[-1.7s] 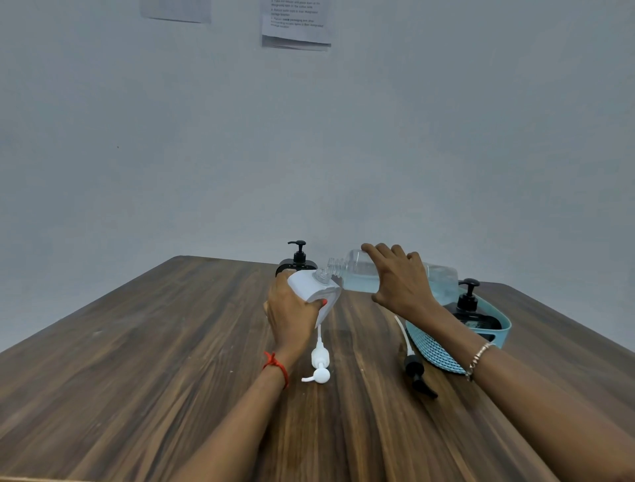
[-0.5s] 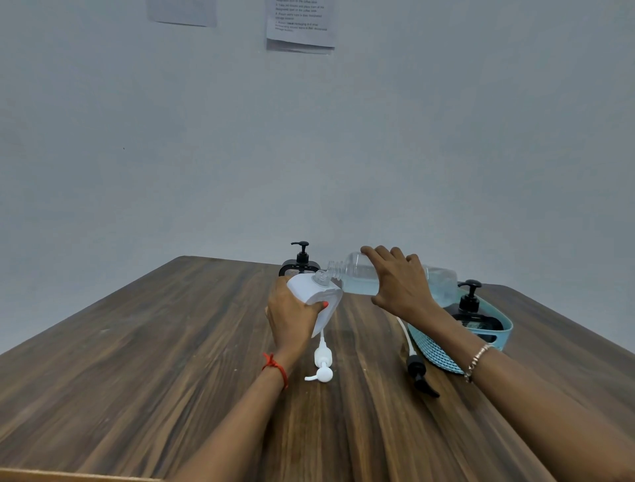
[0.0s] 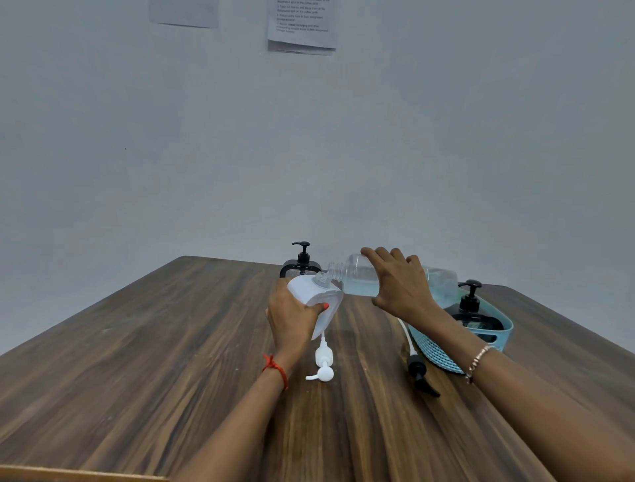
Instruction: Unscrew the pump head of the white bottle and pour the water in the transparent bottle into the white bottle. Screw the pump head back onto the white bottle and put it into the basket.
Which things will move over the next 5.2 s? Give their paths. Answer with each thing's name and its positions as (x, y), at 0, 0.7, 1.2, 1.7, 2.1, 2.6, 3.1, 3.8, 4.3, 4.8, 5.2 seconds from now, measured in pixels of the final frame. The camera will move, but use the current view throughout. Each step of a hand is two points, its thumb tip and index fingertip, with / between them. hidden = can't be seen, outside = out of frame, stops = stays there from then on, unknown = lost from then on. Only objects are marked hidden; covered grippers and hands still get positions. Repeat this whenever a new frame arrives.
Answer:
white square dispenser bottle: (319, 304) (316, 307) (316, 308) (317, 308) (312, 311) (304, 308) (295, 302) (299, 305) (318, 312) (331, 305) (338, 303)
white pump head: (324, 357) (324, 357) (324, 357) (324, 357) (324, 357) (324, 357) (324, 357) (364, 214) (350, 203) (333, 254) (340, 256)
large transparent bottle: (399, 280) (397, 282) (397, 283) (396, 285) (378, 290) (365, 301) (377, 312) stops
left hand: (328, 300)/(299, 281) (325, 303)/(297, 286) (326, 304)/(295, 286) (328, 305)/(299, 286) (323, 301)/(293, 285) (312, 297)/(288, 281) (302, 292)/(282, 276) (306, 298)/(286, 280) (325, 304)/(306, 284) (337, 297)/(318, 274) (346, 294)/(325, 271)
right hand: (376, 289)/(363, 248) (375, 290)/(360, 249) (374, 292)/(360, 250) (369, 295)/(363, 249) (357, 294)/(371, 253) (354, 305)/(373, 271) (364, 289)/(357, 263) (356, 222)/(352, 213) (345, 209)/(341, 206) (318, 262)/(330, 260) (354, 255)/(347, 248)

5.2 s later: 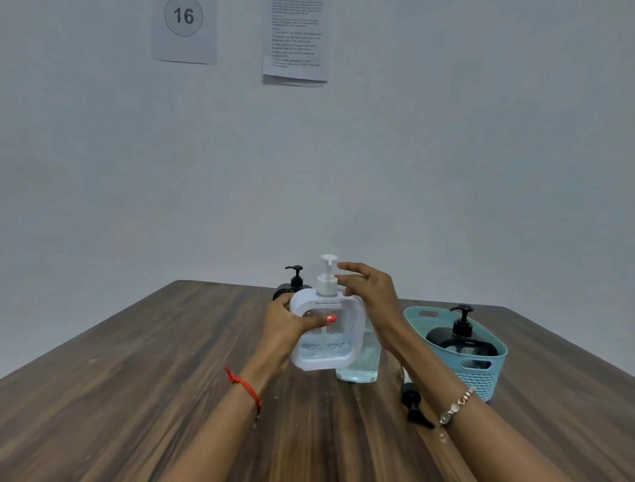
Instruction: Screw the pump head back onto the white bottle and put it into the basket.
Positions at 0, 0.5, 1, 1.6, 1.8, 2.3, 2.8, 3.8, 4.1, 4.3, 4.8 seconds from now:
white square dispenser bottle: (327, 330) (336, 326) (333, 311) (338, 311) (339, 311) (343, 322) (357, 327) (442, 273) (448, 280) (450, 304) (442, 323)
white pump head: (327, 283) (341, 276) (335, 263) (340, 263) (343, 262) (339, 270) (359, 279) (444, 238) (452, 253) (452, 278) (449, 310)
left hand: (335, 321)/(314, 297) (342, 313)/(326, 294) (341, 300)/(326, 282) (350, 297)/(326, 281) (350, 294)/(325, 276) (347, 311)/(333, 292) (365, 314)/(349, 294) (447, 257)/(423, 243) (452, 269)/(433, 256) (454, 295)/(440, 289) (441, 328)/(436, 321)
right hand: (341, 282)/(335, 274) (321, 278)/(341, 289) (327, 270)/(323, 266) (321, 268)/(336, 269) (320, 262)/(340, 276) (330, 276)/(331, 268) (358, 249)/(355, 250) (452, 255)/(443, 237) (460, 268)/(452, 251) (463, 293)/(452, 278) (470, 329)/(451, 316)

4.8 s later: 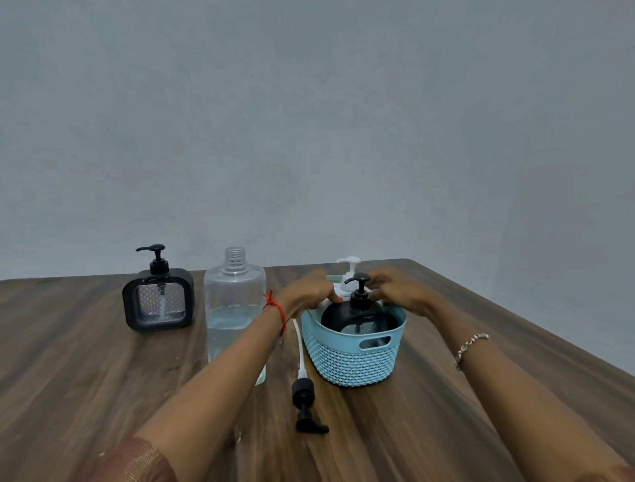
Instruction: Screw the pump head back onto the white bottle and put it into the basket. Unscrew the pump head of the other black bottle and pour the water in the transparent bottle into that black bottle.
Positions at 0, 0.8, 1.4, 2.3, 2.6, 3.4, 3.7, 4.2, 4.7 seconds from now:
black square dispenser bottle: (159, 300) (159, 300) (159, 300) (155, 309) (128, 315) (96, 387) (106, 379) (110, 380) (87, 349)
black pump head: (159, 266) (159, 266) (159, 266) (146, 269) (104, 268) (44, 322) (61, 320) (72, 298) (152, 336)
left hand: (339, 301)/(333, 295) (321, 269)/(317, 276) (119, 275)/(86, 245) (142, 296)/(139, 287) (102, 308)/(92, 293) outside/(60, 349) (23, 400)/(65, 344) (33, 397)/(64, 345) (38, 350)/(27, 321)
right hand: (370, 297)/(351, 285) (375, 218)/(364, 208) (131, 265)/(142, 231) (158, 295)/(159, 284) (91, 271)/(123, 270) (45, 341)/(32, 312) (62, 333)/(55, 284) (79, 312)/(72, 283) (173, 344)/(137, 320)

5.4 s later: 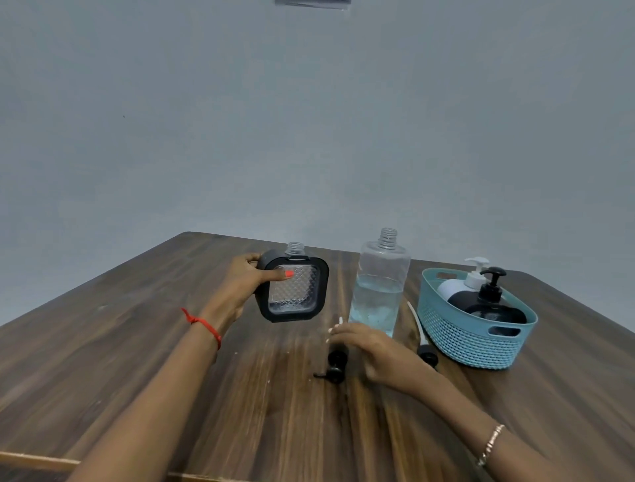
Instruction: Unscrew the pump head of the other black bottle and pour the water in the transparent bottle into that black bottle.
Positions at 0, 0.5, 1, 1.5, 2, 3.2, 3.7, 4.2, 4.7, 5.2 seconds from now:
large transparent bottle: (379, 288) (379, 290) (380, 279) (405, 262) (409, 252) stops
black square dispenser bottle: (292, 286) (303, 277) (306, 273) (311, 266) (318, 270) (319, 278) (317, 281) stops
left hand: (292, 276)/(278, 261) (302, 271)/(290, 256) (311, 269)/(294, 250) (316, 265)/(294, 244) (324, 270)/(301, 248) (327, 277)/(305, 254) (325, 278)/(303, 253) (322, 280)/(301, 256) stops
right hand: (363, 354)/(327, 337) (367, 281)/(384, 254) (353, 269)/(381, 244) (369, 265)/(376, 217) (383, 263)/(374, 218) (389, 261)/(372, 218) (388, 260)/(369, 219) stops

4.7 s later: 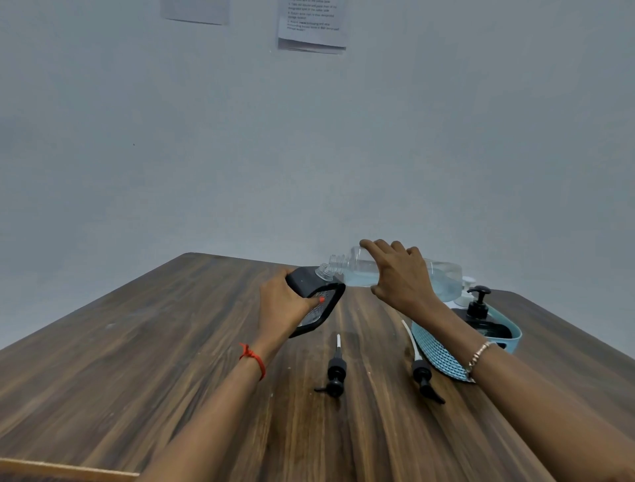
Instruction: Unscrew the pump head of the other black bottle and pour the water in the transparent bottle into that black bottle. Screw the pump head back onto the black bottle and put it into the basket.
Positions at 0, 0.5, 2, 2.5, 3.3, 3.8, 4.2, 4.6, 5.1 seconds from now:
large transparent bottle: (399, 274) (400, 276) (393, 279) (389, 282) (386, 316) stops
black square dispenser bottle: (316, 299) (316, 301) (312, 307) (311, 309) (299, 312) (290, 309) (303, 301) (324, 296) (332, 295)
black pump head: (337, 369) (337, 369) (337, 369) (337, 369) (337, 369) (335, 377) (379, 192) (356, 201) (340, 246)
left hand: (323, 296)/(302, 275) (323, 299)/(302, 279) (320, 305)/(298, 283) (318, 306)/(297, 284) (306, 305)/(286, 289) (295, 302)/(274, 284) (307, 295)/(291, 279) (328, 290)/(309, 270) (336, 286)/(318, 267)
right hand: (377, 278)/(362, 240) (379, 280)/(362, 244) (375, 282)/(357, 247) (361, 291)/(359, 246) (371, 293)/(403, 252) (340, 370)/(315, 362) (366, 196)/(371, 179) (347, 208)/(348, 198) (347, 241)/(345, 252)

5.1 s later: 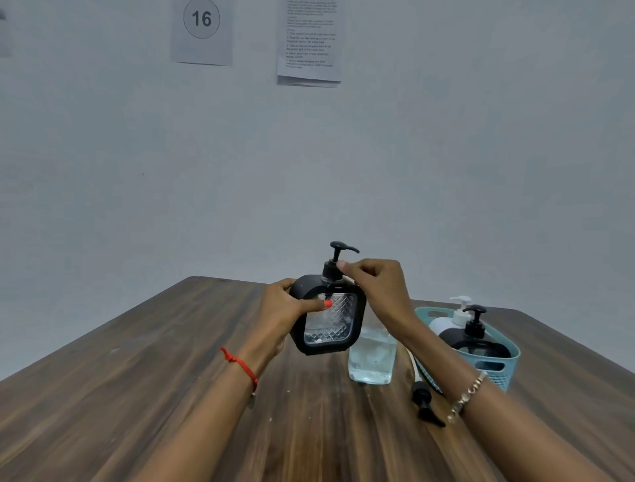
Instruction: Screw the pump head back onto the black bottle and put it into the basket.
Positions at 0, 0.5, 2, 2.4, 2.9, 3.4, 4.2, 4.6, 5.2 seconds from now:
black square dispenser bottle: (327, 316) (332, 312) (346, 327) (384, 319) (460, 257) (455, 270) (446, 303) (446, 306) (436, 317)
black pump head: (333, 269) (336, 266) (350, 282) (389, 274) (467, 223) (458, 244) (454, 293) (454, 297) (454, 302)
left hand: (331, 307)/(314, 289) (333, 304)/(321, 285) (341, 319)/(337, 299) (381, 308)/(371, 288) (460, 250)/(442, 228) (449, 264)/(442, 251) (441, 315)/(444, 310) (437, 316)/(439, 315) (440, 303)/(445, 308)
right hand: (340, 264)/(338, 274) (349, 270)/(352, 255) (340, 285)/(341, 285) (381, 278)/(379, 271) (470, 252)/(468, 223) (465, 266)/(460, 245) (474, 316)/(456, 303) (481, 319)/(470, 323) (491, 289)/(482, 283)

